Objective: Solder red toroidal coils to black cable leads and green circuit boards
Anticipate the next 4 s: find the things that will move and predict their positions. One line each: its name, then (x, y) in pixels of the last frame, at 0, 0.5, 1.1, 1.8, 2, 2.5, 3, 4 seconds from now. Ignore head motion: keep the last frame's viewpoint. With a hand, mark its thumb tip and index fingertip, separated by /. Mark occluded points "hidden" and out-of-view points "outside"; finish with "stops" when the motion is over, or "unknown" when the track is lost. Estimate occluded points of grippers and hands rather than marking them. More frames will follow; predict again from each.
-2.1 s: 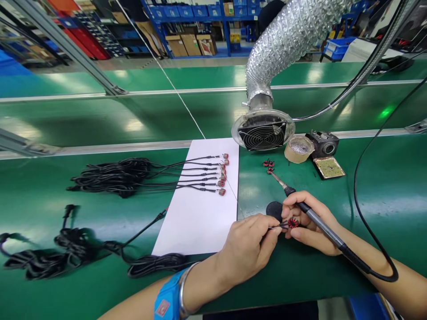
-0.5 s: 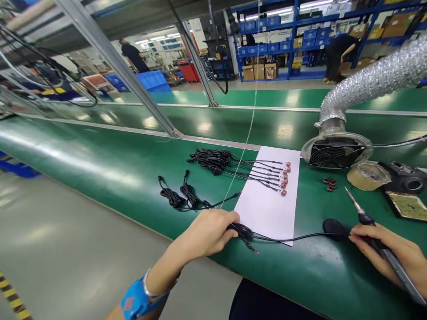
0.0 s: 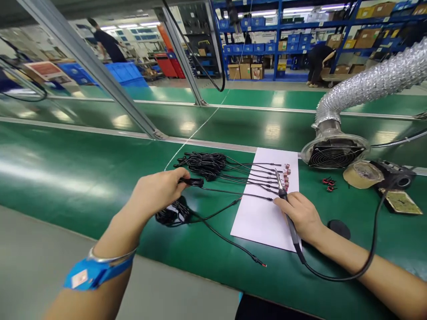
soldering iron: (289, 216) (287, 207) (372, 216) (360, 244) (360, 245) (382, 247) (377, 248) (376, 242)
thin silver solder wire: (199, 129) (204, 124) (274, 129) (296, 130) (288, 132) (284, 135) (290, 135) (286, 136)
left hand: (182, 181)/(186, 180) (188, 181)/(194, 179) (270, 208)/(271, 211) (328, 235)/(331, 232) (323, 236)/(328, 232) (345, 232)/(335, 244) (342, 236)/(342, 245) (340, 228)/(333, 238)
right hand: (284, 203)/(274, 203) (280, 196)/(273, 195) (356, 199)/(359, 195) (342, 232)/(347, 228) (344, 236)/(343, 230) (358, 235)/(362, 231) (359, 235)/(356, 232) (356, 230)/(355, 225)

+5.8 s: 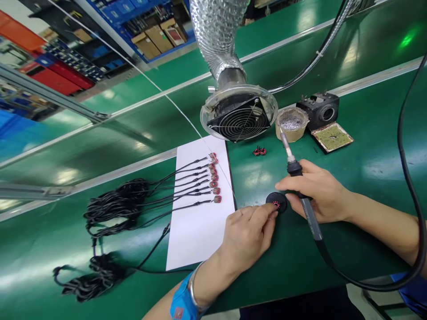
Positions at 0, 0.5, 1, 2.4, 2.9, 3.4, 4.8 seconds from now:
soldering iron: (304, 197) (299, 202) (291, 213) hidden hidden (311, 211) (310, 212)
bundled black cable: (105, 268) (105, 268) (105, 268) (105, 268) (105, 268) hidden (167, 294)
thin silver solder wire: (181, 112) (183, 110) (179, 114) (110, 141) (78, 140) hidden (104, 86)
left hand: (271, 214)/(275, 209) (263, 209)/(270, 205) (268, 208)/(265, 217) (188, 281)/(195, 272) (153, 284)/(163, 284) unknown
right hand: (290, 195)/(278, 190) (286, 201)/(275, 198) (283, 204)/(267, 210) unknown

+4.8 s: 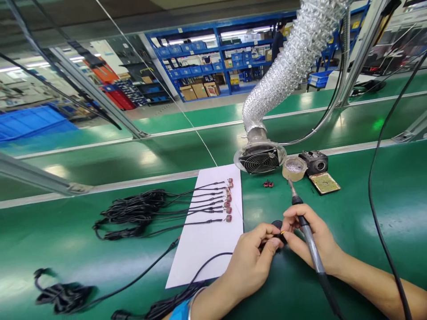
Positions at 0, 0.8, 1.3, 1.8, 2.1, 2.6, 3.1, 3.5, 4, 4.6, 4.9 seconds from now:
soldering iron: (306, 232) (299, 238) (301, 235) (296, 237) (300, 236) (294, 249) (327, 244) (332, 239) (331, 233) (329, 238) (327, 249)
bundled black cable: (170, 304) (174, 301) (161, 304) (166, 302) (161, 304) (159, 306) (161, 310) (163, 305) stops
thin silver solder wire: (198, 133) (191, 139) (203, 142) (200, 145) (187, 152) (193, 153) (198, 160) (210, 160) (212, 163) stops
left hand: (277, 239)/(281, 238) (272, 230)/(275, 234) (279, 236)/(272, 248) (276, 241)/(277, 247) (274, 235)/(272, 246) (273, 236)/(268, 246) (267, 235)/(267, 238) stops
right hand: (287, 234)/(286, 219) (278, 234)/(283, 230) (282, 235)/(282, 227) (280, 235)/(272, 225) (283, 232)/(273, 219) (281, 245)/(265, 242) (305, 236)/(295, 213) (309, 233)/(305, 227) (309, 229)/(305, 226) (308, 233)/(303, 229) (307, 246)/(298, 236)

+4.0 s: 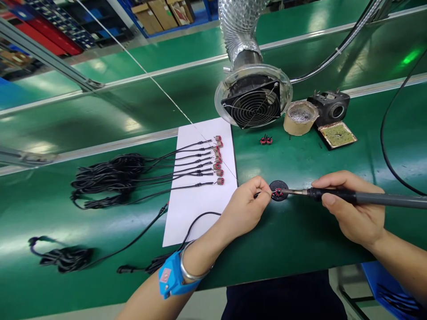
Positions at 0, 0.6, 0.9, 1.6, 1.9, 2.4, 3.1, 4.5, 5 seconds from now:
soldering iron: (354, 196) (350, 203) (349, 218) (353, 218) (321, 205) (302, 207) (333, 213) (353, 248) (357, 233)
bundled black cable: (161, 262) (163, 261) (163, 261) (163, 260) (162, 261) (161, 261) (165, 264) (174, 260) (173, 261)
thin silver solder wire: (179, 108) (179, 109) (179, 109) (178, 111) (174, 109) (170, 114) (165, 112) (166, 117) (165, 116)
left hand: (267, 193)/(267, 199) (269, 193)/(267, 200) (268, 195)/(268, 200) (269, 195)/(267, 200) (272, 194)/(269, 203) (274, 191)/(269, 205) (274, 196)/(271, 207) stops
right hand: (320, 192)/(316, 189) (319, 197)/(313, 193) (318, 211)/(308, 203) (323, 212)/(312, 199) (297, 197)/(288, 187) (285, 196)/(273, 192) (305, 198)/(292, 190) (327, 237)/(311, 225) (328, 223)/(322, 205)

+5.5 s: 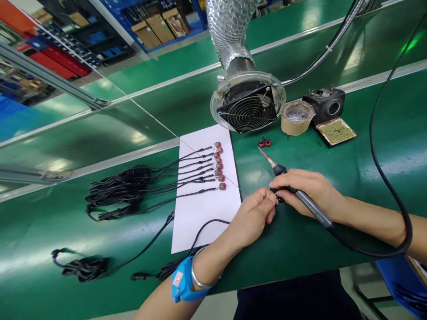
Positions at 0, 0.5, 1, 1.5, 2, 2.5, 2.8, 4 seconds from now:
soldering iron: (302, 196) (303, 203) (304, 206) (339, 200) (360, 205) (356, 211) (357, 214) (327, 178)
bundled black cable: (171, 268) (171, 267) (173, 267) (176, 269) (181, 264) (182, 262) (182, 262) (177, 267)
thin silver solder wire: (159, 122) (168, 119) (159, 124) (163, 123) (167, 130) (168, 130) (169, 131) (153, 124)
left hand: (275, 193)/(273, 206) (275, 192)/(272, 209) (278, 193)/(276, 208) (278, 190)/(275, 197) (279, 191)/(277, 200) (279, 191)/(277, 201) (279, 191)/(277, 202) (281, 205)/(270, 201)
right hand: (282, 191)/(272, 191) (285, 196)/(272, 193) (287, 199)/(273, 193) (309, 188)/(297, 178) (330, 202)/(318, 193) (330, 208)/(315, 200) (332, 212)/(316, 202) (305, 168)/(297, 160)

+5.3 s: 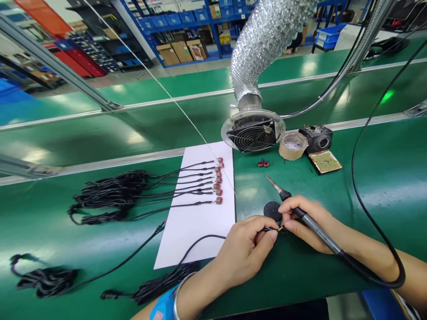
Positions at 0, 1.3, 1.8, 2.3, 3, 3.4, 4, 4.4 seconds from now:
thin silver solder wire: (190, 120) (194, 124) stops
left hand: (275, 230)/(279, 232) (273, 237)/(279, 238) (276, 238)/(281, 237) (276, 237)/(280, 234) (274, 238)/(279, 237) (273, 241)/(278, 242) (274, 238)/(279, 237) (277, 241)/(280, 242)
right hand: (287, 224)/(281, 214) (293, 239)/(278, 213) (286, 231)/(277, 213) (288, 230)/(277, 214) (292, 240)/(274, 212) (293, 239)/(276, 202) (287, 239)/(277, 216) (290, 239)/(276, 212)

